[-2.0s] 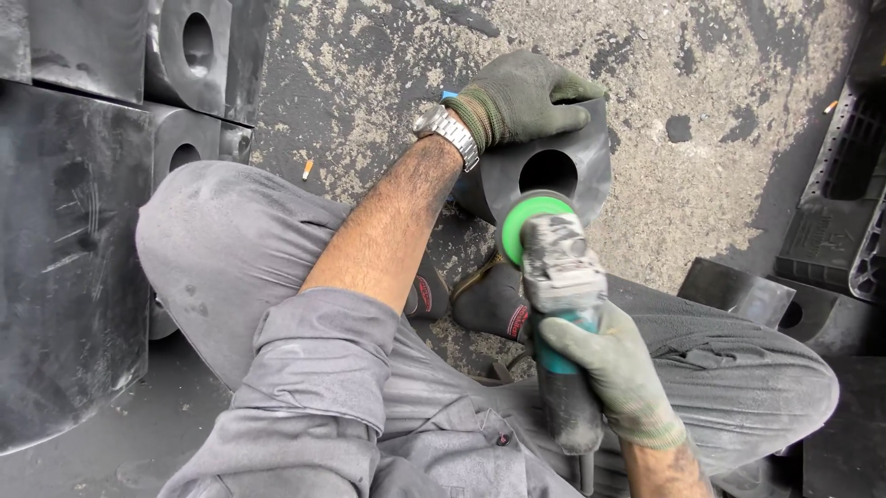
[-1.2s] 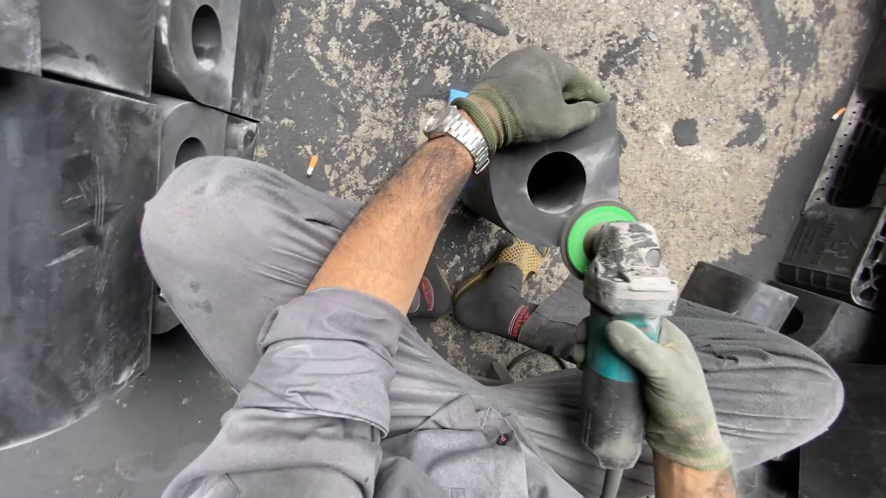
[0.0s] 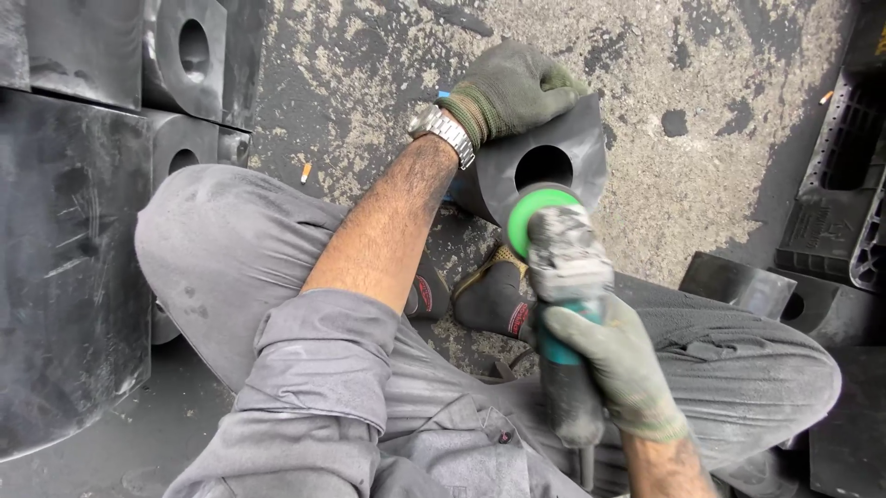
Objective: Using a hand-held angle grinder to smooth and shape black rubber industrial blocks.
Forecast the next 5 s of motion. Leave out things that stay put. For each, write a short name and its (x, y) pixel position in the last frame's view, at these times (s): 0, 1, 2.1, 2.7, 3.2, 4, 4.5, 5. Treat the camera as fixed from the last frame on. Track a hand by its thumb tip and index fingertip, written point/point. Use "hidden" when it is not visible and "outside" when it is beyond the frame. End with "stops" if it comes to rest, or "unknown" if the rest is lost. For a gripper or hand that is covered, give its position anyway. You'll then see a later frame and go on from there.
teal angle grinder with green disc: (568, 307) (606, 348) (588, 327) (593, 316) (569, 305) (621, 305) (622, 302) (623, 293)
black D-shaped rubber block with hole: (534, 163) (555, 173) (541, 174) (539, 169) (536, 169) (538, 179) stops
left hand: (572, 99)/(567, 100) (538, 175)/(474, 98) (531, 167)/(562, 76) (564, 127)/(562, 73) (554, 100)/(563, 75) stops
right hand: (555, 315)/(546, 308) (595, 351)/(579, 341) (577, 334)/(563, 325) (585, 321)/(564, 316) (558, 311)/(547, 296) (614, 302)/(590, 295) (616, 303)/(591, 294) (617, 295)/(593, 288)

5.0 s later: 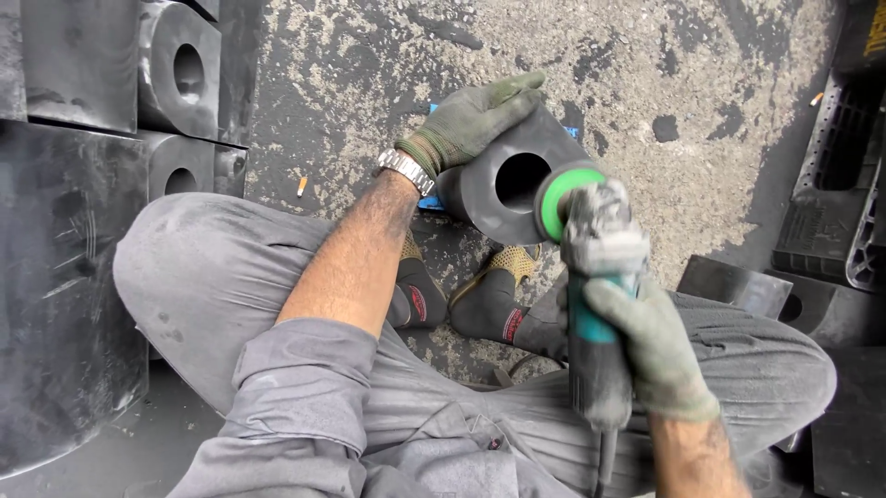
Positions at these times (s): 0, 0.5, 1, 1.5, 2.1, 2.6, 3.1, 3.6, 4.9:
teal angle grinder with green disc: (602, 288) (609, 302) (611, 302) (589, 343) (620, 295) (632, 282) (715, 308) (716, 322) (537, 224)
black D-shaped rubber block with hole: (518, 177) (516, 178) (517, 178) (521, 178) (515, 179) (515, 180) (547, 164) (472, 116) (528, 180)
left hand: (531, 102)/(539, 76) (527, 104)/(534, 80) (530, 103)/(537, 80) (531, 103)/(540, 81) (529, 104)/(538, 81) (530, 106)/(538, 85) (615, 235)/(565, 210) (469, 90)/(406, 116) (500, 228)/(518, 232)
right hand: (596, 290)/(574, 284) (606, 299)/(579, 289) (612, 298)/(587, 288) (579, 349)/(562, 339) (622, 288)/(596, 284) (637, 268)/(608, 265) (740, 302)/(691, 284) (743, 311)/(691, 299) (536, 215)/(528, 202)

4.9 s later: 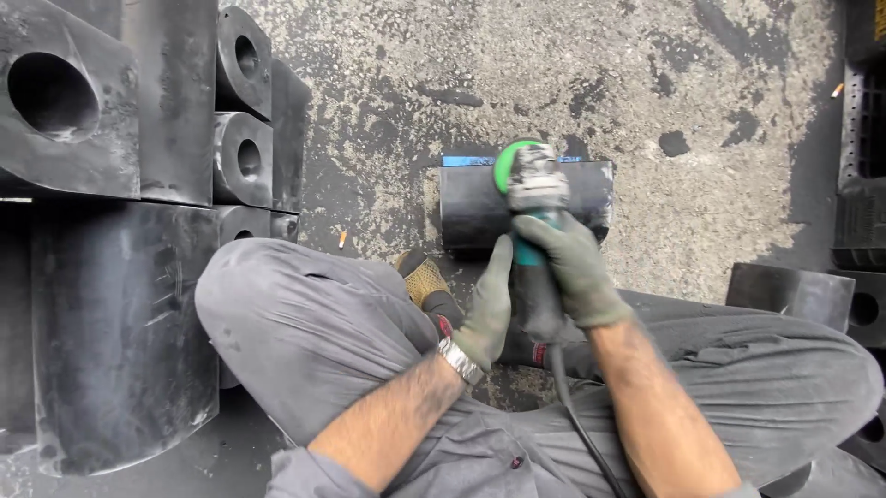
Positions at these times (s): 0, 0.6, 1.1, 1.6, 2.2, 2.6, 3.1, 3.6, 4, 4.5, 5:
teal angle grinder with green disc: (533, 232) (446, 227) (469, 231) (466, 234) (534, 226) (563, 223) (576, 221) (725, 244) (799, 296) (779, 301) (747, 296)
black D-shaped rubber block with hole: (526, 203) (526, 203) (526, 203) (526, 203) (526, 203) (526, 203) (526, 203) (526, 203) (526, 209) (494, 180) (436, 179)
left hand: (504, 241)/(525, 245) (427, 237)/(448, 248) (448, 236)/(470, 248) (453, 240)/(471, 256) (531, 235)/(519, 256) (552, 224)/(539, 247) (576, 239)/(562, 228) (648, 231)/(632, 251) (611, 232)/(613, 220) (543, 226)/(551, 202) (466, 246)/(447, 210)
right hand: (522, 221)/(520, 214) (423, 216)/(431, 218) (452, 213)/(454, 214) (448, 217)/(448, 218) (524, 209)/(520, 214) (554, 201)/(548, 211) (571, 201)/(565, 203) (762, 218)/(726, 216) (852, 291)/(788, 274) (821, 289)/(765, 276) (786, 280)/(742, 262)

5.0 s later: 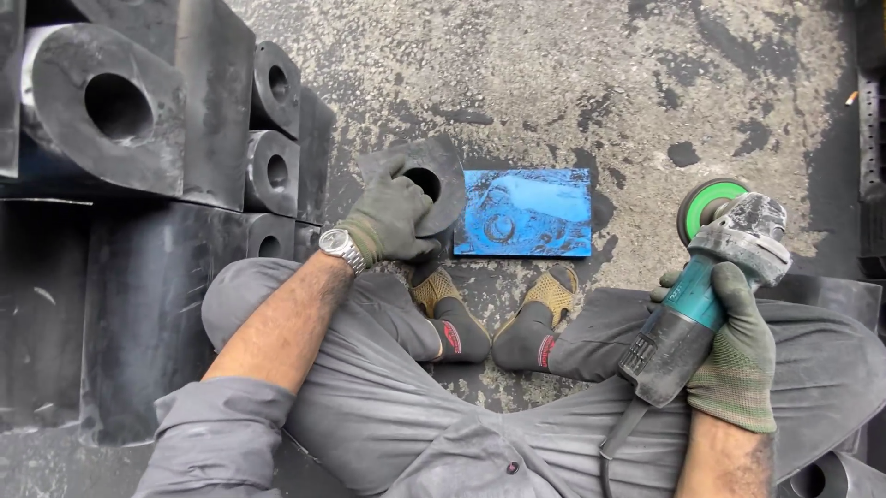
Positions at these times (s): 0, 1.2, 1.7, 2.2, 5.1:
teal angle grinder with green disc: (699, 290) (668, 297) (676, 294) (667, 293) hidden
black D-shaped rubber block with hole: (413, 190) (374, 177) (354, 187) (352, 195) outside
left hand: (432, 249)/(415, 217) (359, 204)/(347, 177) (306, 219)/(325, 192) (308, 228)/(322, 200) outside
right hand: (730, 272)/(697, 258) (682, 272)/(650, 276) (683, 272)/(659, 272) (674, 269)/(653, 271) unknown

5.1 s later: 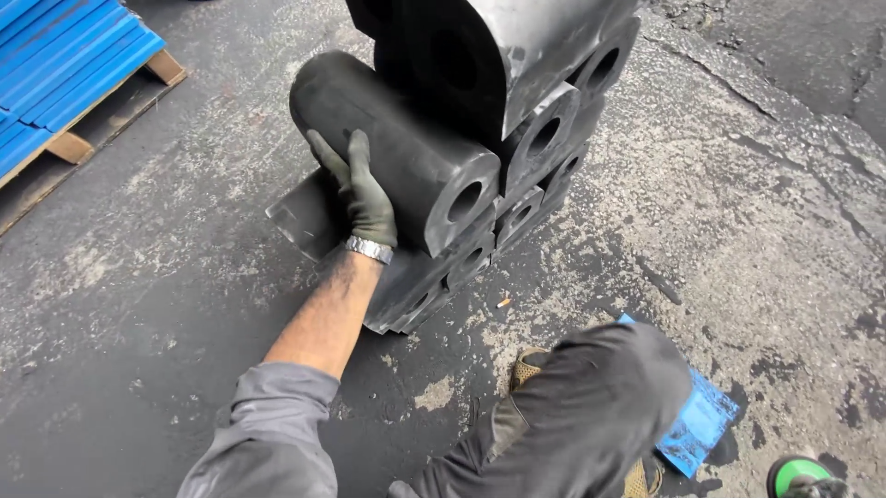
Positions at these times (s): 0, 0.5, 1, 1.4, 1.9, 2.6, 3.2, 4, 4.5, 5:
teal angle grinder with green disc: hidden outside outside outside (682, 364) (718, 420) (717, 436) (718, 392) (710, 378) (706, 382)
black D-shaped rubber block with hole: (395, 152) (486, 281) stops
black D-shaped rubber block with hole: outside outside outside outside outside outside outside (809, 497) (760, 449) (755, 455)
left hand: (354, 134)/(311, 132) (603, 295)/(586, 241) outside outside (664, 419)/(658, 406) (705, 460)/(691, 450) (714, 476)/(702, 474) (720, 436)/(714, 435) (714, 421)/(705, 418) (711, 426)/(699, 421)

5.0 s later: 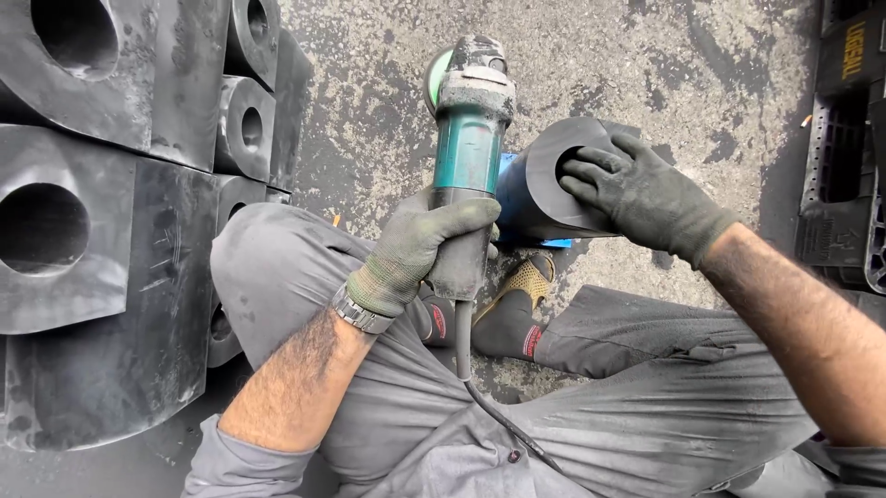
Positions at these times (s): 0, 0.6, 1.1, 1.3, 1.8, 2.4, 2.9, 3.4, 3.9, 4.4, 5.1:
teal angle grinder with green disc: (467, 159) (473, 164) (479, 171) (477, 173) (556, 249) (630, 306) (576, 332) (572, 327) (578, 330) (570, 325) (615, 346)
left hand: (489, 208)/(486, 204) (494, 216)/(493, 215) (496, 220)/(493, 213) (493, 223)/(494, 218) (580, 324)/(576, 278) (639, 430)/(602, 374) (587, 406)/(559, 401) (585, 397)/(566, 393) (584, 400)/(563, 396) (581, 396)/(571, 403) (625, 433)/(582, 407)
right hand: (599, 210)/(560, 177) (586, 235)/(564, 186) (498, 232)/(551, 206) (503, 239)/(553, 201) (615, 277)/(562, 252) (656, 317)/(602, 295) (585, 326)/(556, 319) (579, 320)/(553, 314) (578, 318)/(550, 322) (577, 318)/(553, 315) (639, 331)/(602, 316)

